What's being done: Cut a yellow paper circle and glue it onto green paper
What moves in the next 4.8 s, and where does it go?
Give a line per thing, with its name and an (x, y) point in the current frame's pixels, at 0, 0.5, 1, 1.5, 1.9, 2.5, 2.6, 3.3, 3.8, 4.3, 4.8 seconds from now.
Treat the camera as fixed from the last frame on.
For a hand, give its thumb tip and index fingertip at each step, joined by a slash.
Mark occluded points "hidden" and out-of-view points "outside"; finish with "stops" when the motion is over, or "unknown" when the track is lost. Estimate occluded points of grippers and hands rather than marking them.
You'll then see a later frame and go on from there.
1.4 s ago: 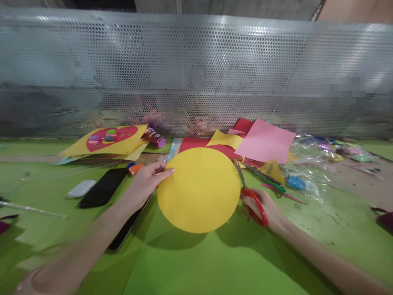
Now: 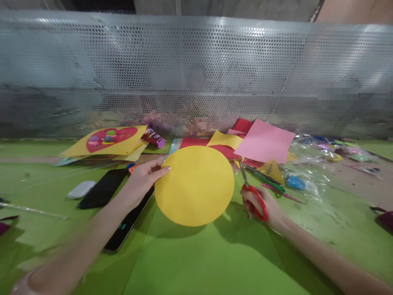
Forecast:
red-handled scissors: (251, 193) (258, 183) (257, 184) (250, 193) (246, 197) stops
right hand: (240, 192)/(249, 203) (240, 189)/(244, 185) (245, 182)/(250, 190) (240, 193)/(249, 202) (237, 195)/(243, 206) stops

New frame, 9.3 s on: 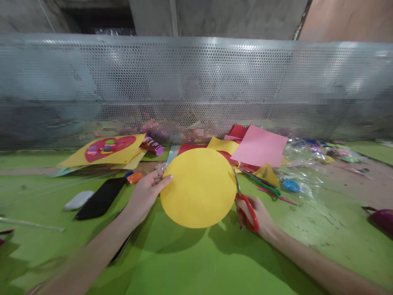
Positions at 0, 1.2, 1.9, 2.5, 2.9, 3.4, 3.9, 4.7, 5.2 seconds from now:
yellow paper circle: (198, 188) (198, 187) (202, 179) stops
left hand: (173, 177)/(173, 177) (173, 177)/(174, 177) (180, 181)/(178, 176) (191, 193)/(186, 181) stops

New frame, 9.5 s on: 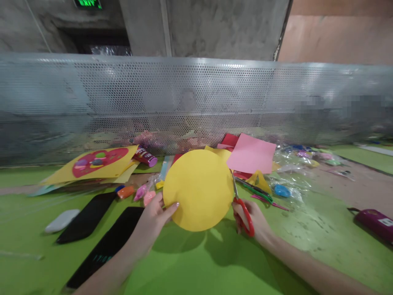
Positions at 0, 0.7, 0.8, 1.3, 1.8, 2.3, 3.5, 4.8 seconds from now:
yellow paper circle: (198, 190) (198, 190) (198, 190) (198, 189) (188, 212) (186, 218) (196, 208) (196, 213)
left hand: (180, 201)/(178, 191) (180, 201)/(177, 191) (181, 200)/(177, 191) (179, 200)/(178, 190) (168, 189)/(169, 182) (169, 189)/(169, 185) (174, 196)/(171, 205) (174, 196)/(172, 204)
right hand: (231, 203)/(238, 215) (231, 204)/(237, 215) (231, 203)/(237, 216) (231, 201)/(237, 214) (234, 199)/(239, 211) (228, 207)/(236, 216) (231, 202)/(238, 210) (232, 211)/(233, 217)

